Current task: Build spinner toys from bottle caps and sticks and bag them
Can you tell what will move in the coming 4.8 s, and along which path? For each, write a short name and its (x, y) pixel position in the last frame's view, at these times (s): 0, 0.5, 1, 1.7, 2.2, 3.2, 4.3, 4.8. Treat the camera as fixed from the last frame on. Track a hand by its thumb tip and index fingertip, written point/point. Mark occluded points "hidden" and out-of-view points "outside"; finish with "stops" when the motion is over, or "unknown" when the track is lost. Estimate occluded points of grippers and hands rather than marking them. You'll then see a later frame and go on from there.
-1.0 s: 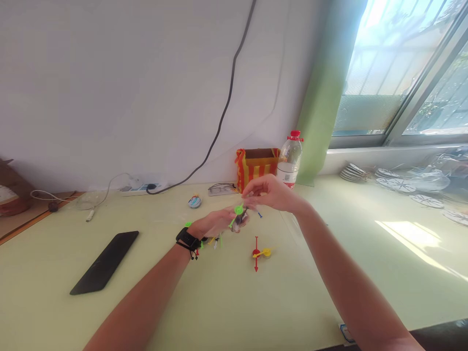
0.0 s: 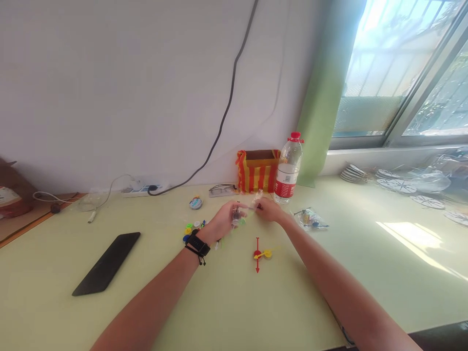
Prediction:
blue spinner toy: (261, 197) (264, 185) (267, 175) (260, 194) (252, 203) hidden (245, 222) hidden
red spinner toy: (257, 254) (257, 254) (257, 254) (257, 254) (257, 254) (257, 254) (262, 185) (255, 213)
clear plastic bag with spinners: (241, 214) (248, 224) (249, 217) (249, 218) (248, 218) hidden (247, 216) (247, 217)
left hand: (240, 204)/(246, 208) (250, 209)/(245, 212) (259, 229)/(254, 215) (259, 233)/(253, 224) (258, 231)/(249, 227) unknown

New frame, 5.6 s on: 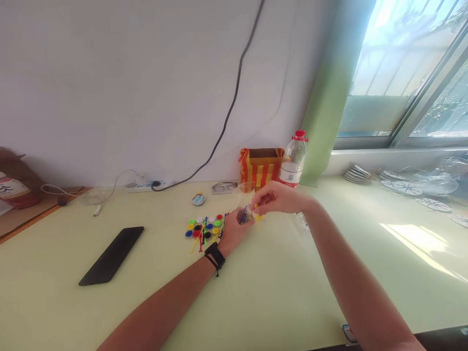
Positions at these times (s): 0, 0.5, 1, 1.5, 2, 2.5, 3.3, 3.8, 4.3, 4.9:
green spinner toy: hidden hidden hidden (253, 247) (247, 257) (247, 260) (245, 256) (247, 260) (247, 253) (247, 248)
blue spinner toy: hidden hidden hidden (244, 246) (238, 251) (239, 255) (235, 251) (239, 253) (238, 249) (239, 245)
red spinner toy: (253, 208) (254, 210) (255, 221) (258, 236) (253, 242) (256, 246) (252, 245) (255, 246) (254, 241) (253, 236)
yellow spinner toy: (258, 216) (248, 197) (249, 215) (248, 223) (247, 232) (246, 242) (242, 240) (244, 242) (245, 237) (244, 233)
clear plastic bag with spinners: (245, 213) (246, 212) (247, 211) (247, 241) (244, 245) (245, 247) (242, 246) (244, 249) (244, 244) (243, 241)
left hand: (254, 220)/(251, 216) (256, 221)/(252, 219) (259, 215)/(259, 215) (252, 221)/(256, 221) (246, 222)/(248, 224) (245, 222)/(245, 222) (238, 223)/(236, 213) (239, 225)/(239, 220) (237, 222)/(238, 219) (236, 222)/(237, 218)
right hand: (257, 214)/(254, 212) (249, 191)/(251, 193) (259, 175)/(261, 179) (256, 220)/(256, 221) (257, 224)/(257, 223) (258, 225)/(258, 224) (256, 223)/(255, 215) (256, 224)/(255, 222) (258, 221)/(255, 222) (258, 220)/(256, 221)

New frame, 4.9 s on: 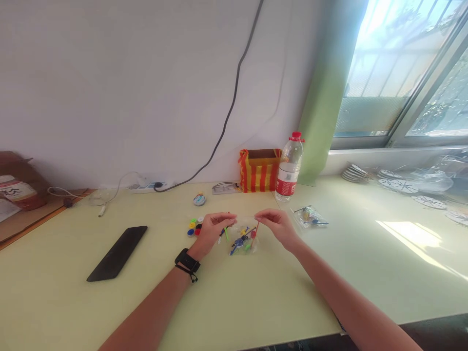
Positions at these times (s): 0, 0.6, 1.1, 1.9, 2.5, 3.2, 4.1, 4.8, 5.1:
clear plastic bag with spinners: (244, 239) (242, 240) (243, 237) (242, 233) (246, 239) (250, 240) (272, 225) (291, 221) (291, 221)
left hand: (237, 220)/(237, 217) (237, 221)/(238, 219) (237, 219)/(236, 217) (238, 216)/(235, 219) (243, 225)/(244, 223) (245, 228)/(248, 231) (251, 242)/(252, 249) (251, 242)/(252, 247) (255, 241)/(253, 244)
right hand: (257, 219)/(256, 219) (255, 220)/(256, 222) (256, 222)/(258, 220) (255, 221)/(258, 215) (255, 223)/(252, 223) (257, 226)/(254, 229) (266, 224)/(265, 219) (264, 225)/(260, 218) (261, 232)/(255, 223)

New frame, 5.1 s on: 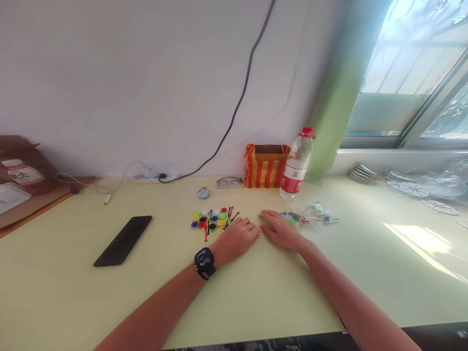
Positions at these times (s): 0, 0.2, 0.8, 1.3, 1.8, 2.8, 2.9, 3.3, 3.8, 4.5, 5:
empty clear plastic bag: hidden hidden hidden hidden hidden (258, 216) (258, 216) (257, 203) (257, 201) (264, 203) (262, 205)
left hand: (258, 236)/(256, 239) (261, 237)/(254, 240) (242, 223)/(241, 232) (212, 202)/(207, 202) (208, 201)/(201, 206) (249, 218)/(247, 210) (249, 216)/(249, 219) (250, 217)/(245, 214) (247, 214)/(246, 216) (222, 196)/(223, 202) (208, 211)/(209, 203)
right hand: (263, 227)/(258, 219) (263, 227)/(258, 218) (263, 227)/(258, 218) (263, 227)/(258, 220) (263, 225)/(259, 220) (268, 210)/(268, 195) (267, 209)/(266, 198) (260, 216)/(259, 222) (262, 215)/(264, 220) (279, 204)/(285, 199) (272, 211)/(274, 204)

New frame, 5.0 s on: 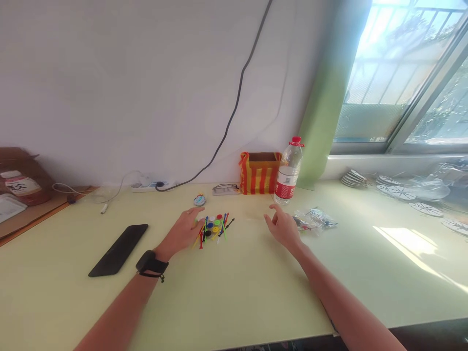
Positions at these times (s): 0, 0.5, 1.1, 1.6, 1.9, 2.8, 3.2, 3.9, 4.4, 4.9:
bunch of colorful caps and sticks: (202, 232) (201, 230) (200, 229) (194, 229) (193, 229) (187, 226) stops
green plastic stick: (224, 229) (224, 229) (224, 229) (224, 229) (224, 229) (224, 229) (224, 229) (230, 230) (235, 232) (236, 234)
green bottle cap: (217, 222) (217, 222) (217, 222) (217, 222) (217, 222) hidden hidden hidden (230, 229) hidden
left hand: (205, 218)/(206, 210) (204, 229)/(210, 220) (202, 227)/(208, 220) (195, 224)/(201, 223) (204, 225)/(206, 223) (227, 230)/(225, 217) (219, 225)/(222, 220) (220, 219)/(222, 219) (232, 232)/(238, 230) (228, 241)/(233, 245)
right hand: (268, 217)/(269, 210) (265, 219)/(265, 219) (263, 222)/(264, 224) (263, 223)/(264, 226) (259, 229)/(257, 229) (244, 238)/(239, 233) (234, 241)/(238, 239) (239, 238)/(236, 240) (240, 238)/(239, 239) (244, 239)/(232, 235)

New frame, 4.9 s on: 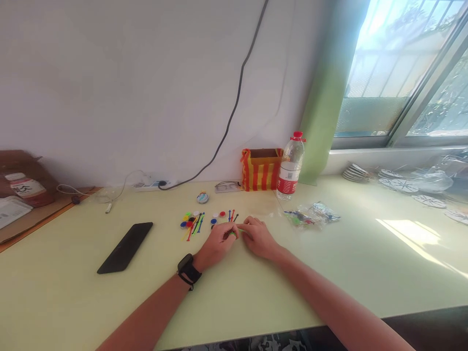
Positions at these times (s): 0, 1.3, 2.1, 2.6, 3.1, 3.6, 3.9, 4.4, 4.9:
left hand: (231, 236)/(236, 240) (251, 241)/(253, 240) (250, 237)/(250, 230) (250, 237)/(247, 233) (249, 239)/(246, 236) (249, 239)/(246, 237) (249, 240)/(244, 239) (244, 231)/(244, 229) (243, 230)/(243, 227)
right hand: (247, 235)/(235, 231) (257, 224)/(259, 225) (251, 234)/(250, 231) (253, 236)/(250, 230) (254, 239)/(252, 241) (254, 239)/(252, 243) (253, 240)/(251, 244) (253, 231)/(251, 229) (260, 219)/(263, 243)

